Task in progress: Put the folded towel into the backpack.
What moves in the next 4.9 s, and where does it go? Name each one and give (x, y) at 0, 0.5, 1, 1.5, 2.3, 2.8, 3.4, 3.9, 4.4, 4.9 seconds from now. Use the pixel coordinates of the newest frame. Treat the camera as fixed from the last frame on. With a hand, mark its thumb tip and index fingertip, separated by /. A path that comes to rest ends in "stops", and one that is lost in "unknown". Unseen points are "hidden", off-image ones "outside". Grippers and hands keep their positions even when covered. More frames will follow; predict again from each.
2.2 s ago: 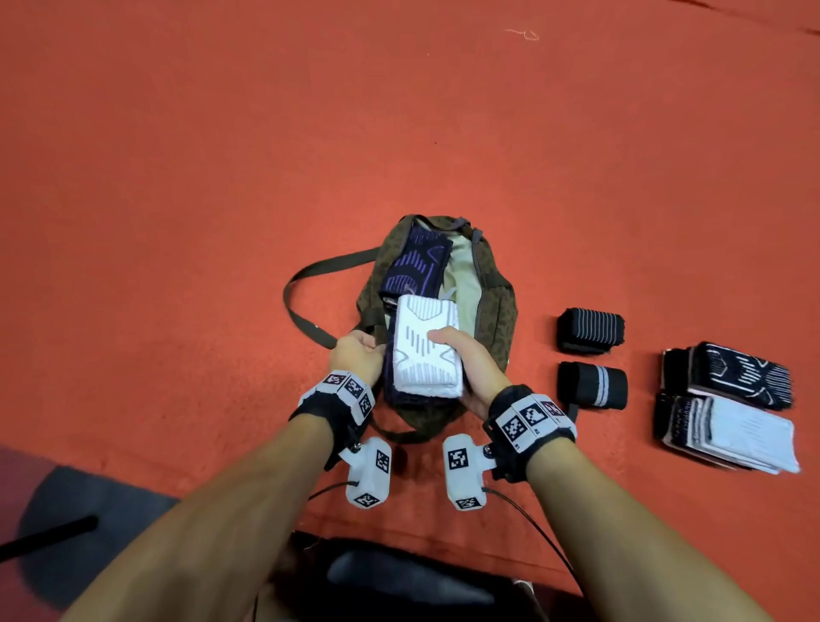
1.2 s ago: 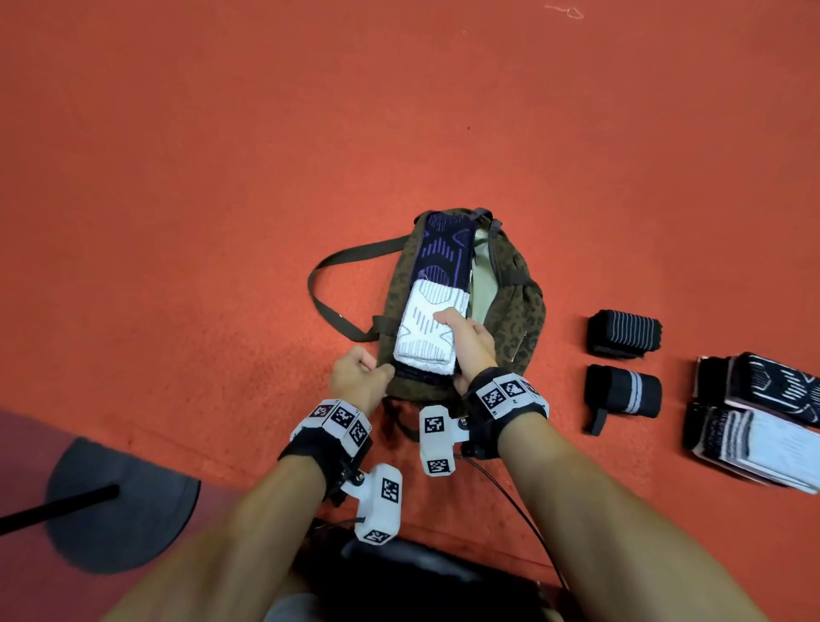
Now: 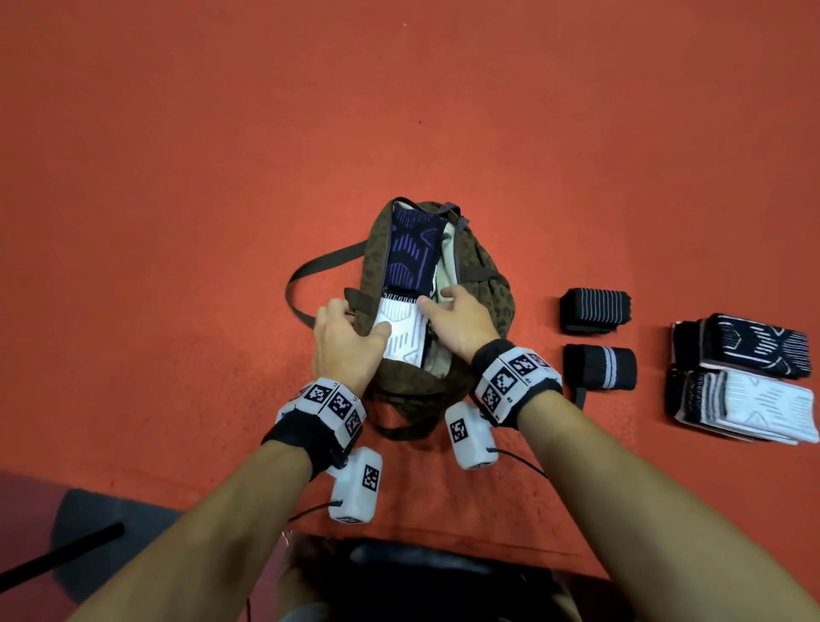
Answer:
olive camouflage backpack: (433, 308) (423, 311) (423, 311) (423, 311) (423, 311) (423, 311) (423, 311) (419, 315) (413, 314) (430, 305)
white folded towel stack: (752, 405) (752, 405) (748, 404) (731, 420) (660, 336) (494, 281) (459, 262) (467, 264) (472, 259) (470, 257)
left hand: (384, 323)/(359, 313) (557, 301)/(568, 289) (761, 407)/(688, 379) (726, 426)/(705, 413) (668, 351)/(616, 293) (460, 245)/(447, 228) (454, 276)/(439, 225) (478, 268)/(470, 230) (483, 294)/(462, 234) (484, 288)/(458, 230)
right hand: (425, 295)/(442, 291) (605, 311)/(602, 296) (778, 395)/(801, 414) (749, 423)/(722, 419) (715, 297)/(650, 289) (497, 277)/(482, 265) (457, 254)/(460, 246) (489, 268)/(485, 264) (491, 268)/(498, 269) (535, 257)/(534, 252)

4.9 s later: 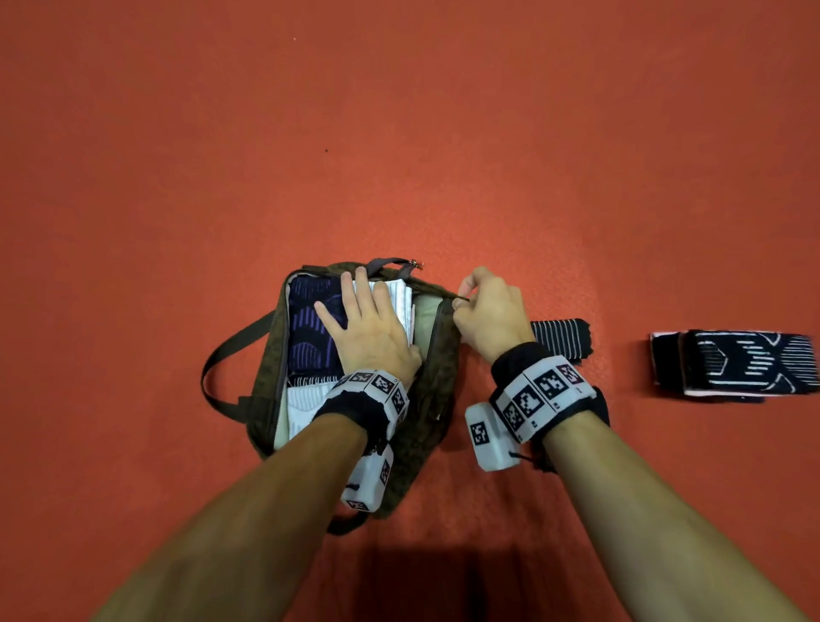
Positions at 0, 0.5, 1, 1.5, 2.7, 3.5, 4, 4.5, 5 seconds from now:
olive camouflage backpack: (356, 378) (356, 371) (363, 375) (359, 398) (342, 428) stops
white folded towel stack: (393, 312) (390, 319) (392, 328) (388, 336) (373, 339) stops
black patterned folded towel stack: (741, 364) (741, 364) (741, 364) (741, 364) (741, 364) (745, 366) (732, 382) (752, 402) (412, 438)
left hand: (418, 342)/(373, 283) (414, 348)/(386, 298) (422, 370)/(391, 300) (414, 373)/(391, 304) (386, 421)/(395, 364) (737, 383)/(712, 329) (732, 413)/(692, 340) (792, 451)/(699, 362) (306, 417)/(325, 425)
right hand: (463, 303)/(460, 299) (442, 247)/(434, 253) (429, 362)/(457, 334) (474, 379)/(431, 353) (401, 480)/(397, 456) (765, 372)/(738, 378) (752, 398)/(723, 369) (778, 413)/(715, 366) (425, 438)/(392, 415)

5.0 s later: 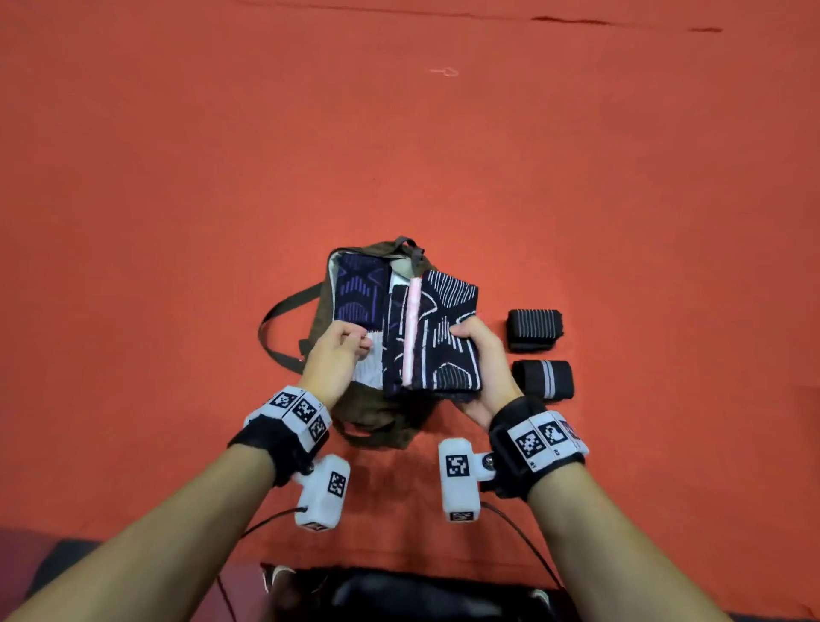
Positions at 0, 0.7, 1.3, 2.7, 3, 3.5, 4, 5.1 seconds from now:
black patterned folded towel stack: (436, 333) (406, 350) (409, 350) (404, 359) (405, 371) (407, 362) stops
left hand: (354, 334)/(368, 340) (362, 411)/(376, 364) (387, 374)/(386, 368) (398, 407)/(387, 325) (381, 408)/(387, 326) (401, 371)/(390, 326) (410, 382)/(387, 331) (411, 324)/(404, 300)
right hand: (444, 331)/(421, 324) (409, 344)/(408, 350) (408, 341)/(411, 344) (391, 381)/(425, 363) (421, 392)/(442, 362) (452, 335)/(448, 332) (408, 329)/(402, 313) (438, 328)/(431, 300)

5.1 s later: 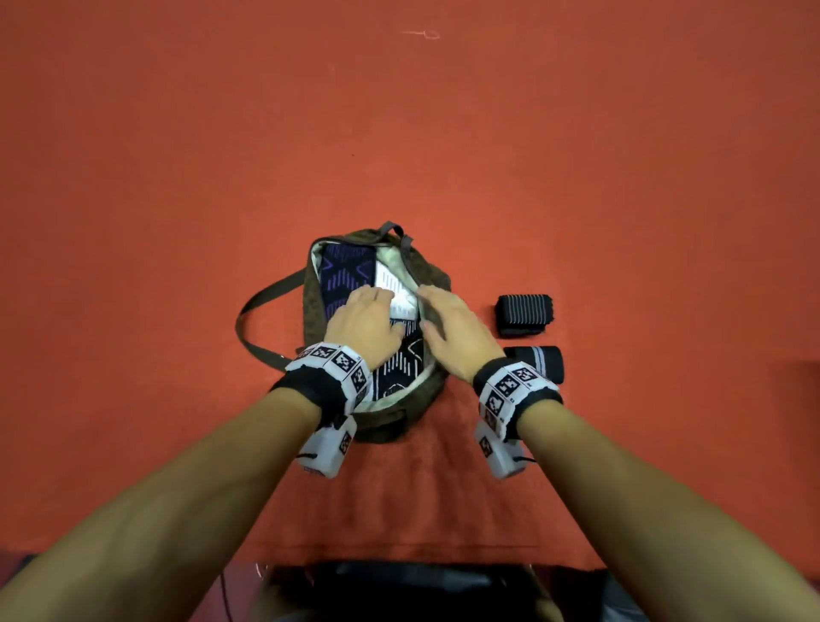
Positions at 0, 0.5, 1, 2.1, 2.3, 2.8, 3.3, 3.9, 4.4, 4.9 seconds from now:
black wraps with grey stripe: (537, 364) (537, 365) (529, 374) (378, 288) stops
left hand: (403, 317)/(394, 291) (509, 355)/(510, 346) (518, 381)/(516, 369) (357, 266)/(352, 273) (353, 269)/(339, 268) (325, 239)/(304, 233) (334, 256)/(326, 246) (350, 236)/(326, 213) (508, 279)/(505, 272) (496, 314)/(483, 306)
right hand: (431, 321)/(423, 291) (535, 381)/(544, 344) (519, 400)/(538, 372) (392, 273)/(392, 279) (389, 278)/(407, 280) (414, 241)/(427, 225) (399, 211)/(383, 199) (423, 240)/(427, 221) (539, 297)/(549, 272) (514, 335)/(512, 300)

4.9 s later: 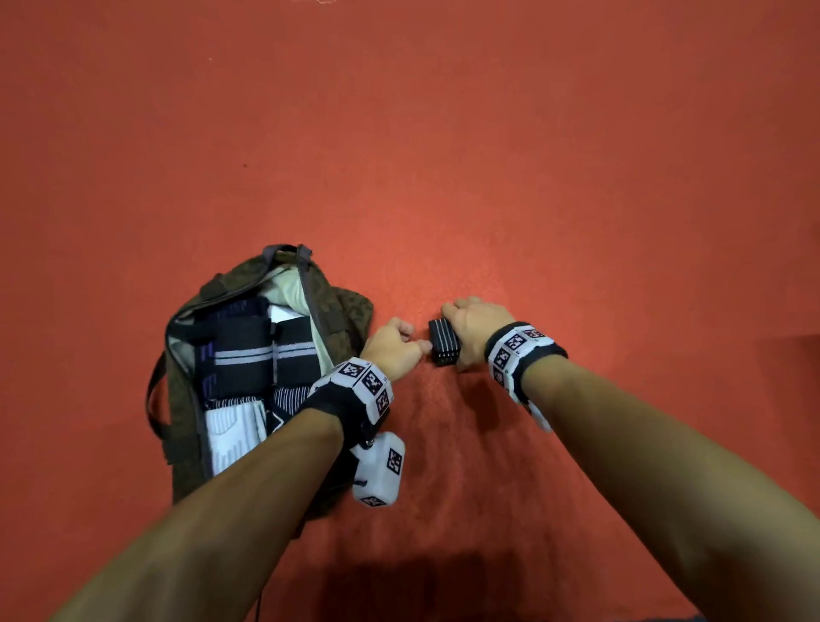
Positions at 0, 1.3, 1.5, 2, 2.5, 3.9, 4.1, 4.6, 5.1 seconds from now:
olive camouflage backpack: (263, 378) (263, 378) (263, 378) (263, 378) (263, 378) (263, 378) (272, 405) (269, 408) (221, 477)
black pinstriped wraps: (445, 341) (256, 430) (262, 430) (261, 423) (286, 421) (293, 419) (245, 474) stops
left hand: (427, 344)/(414, 333) (217, 408)/(248, 415) (212, 414)/(236, 419) (208, 422)/(196, 421) (250, 425)/(210, 419) (245, 416)/(219, 401) (192, 402)/(153, 404) (182, 394)/(171, 410) (54, 431)/(59, 461)
right hand: (456, 362)/(450, 319) (224, 446)/(245, 419) (220, 450)/(244, 422) (242, 434)/(292, 403) (287, 419)/(336, 396) (316, 407)/(342, 383) (352, 381)/(388, 363) (331, 374)/(339, 368) (304, 396)/(284, 384)

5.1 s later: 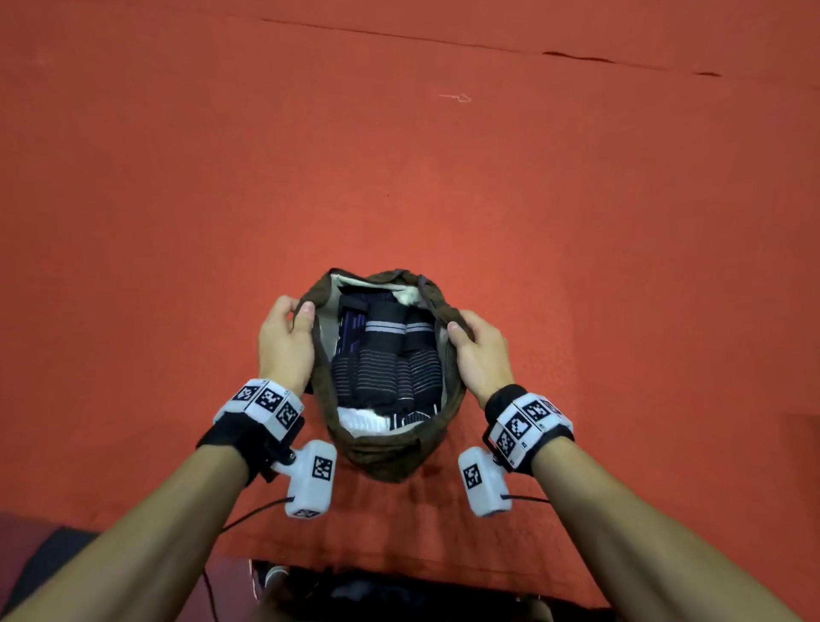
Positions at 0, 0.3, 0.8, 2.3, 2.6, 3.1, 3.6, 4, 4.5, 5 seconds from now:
olive camouflage backpack: (384, 369) (366, 379) (361, 382) (349, 349) (347, 351) (348, 350) (349, 352) (349, 353) (347, 358) (349, 349)
left hand: (308, 307)/(308, 324) (299, 338)/(295, 353) (315, 275)/(305, 293) (351, 213)/(353, 232) (352, 225)/(346, 214) (352, 249)/(347, 246) (354, 250)/(347, 251) (348, 280)/(341, 281) (340, 292)/(337, 291) (327, 330)/(297, 337)
right hand: (454, 326)/(441, 318) (428, 358)/(426, 360) (380, 300)/(402, 317) (362, 241)/(362, 230) (358, 223)/(357, 226) (365, 211)/(360, 223) (350, 239)/(354, 253) (365, 229)/(366, 243) (341, 260)/(346, 251) (350, 286)/(385, 312)

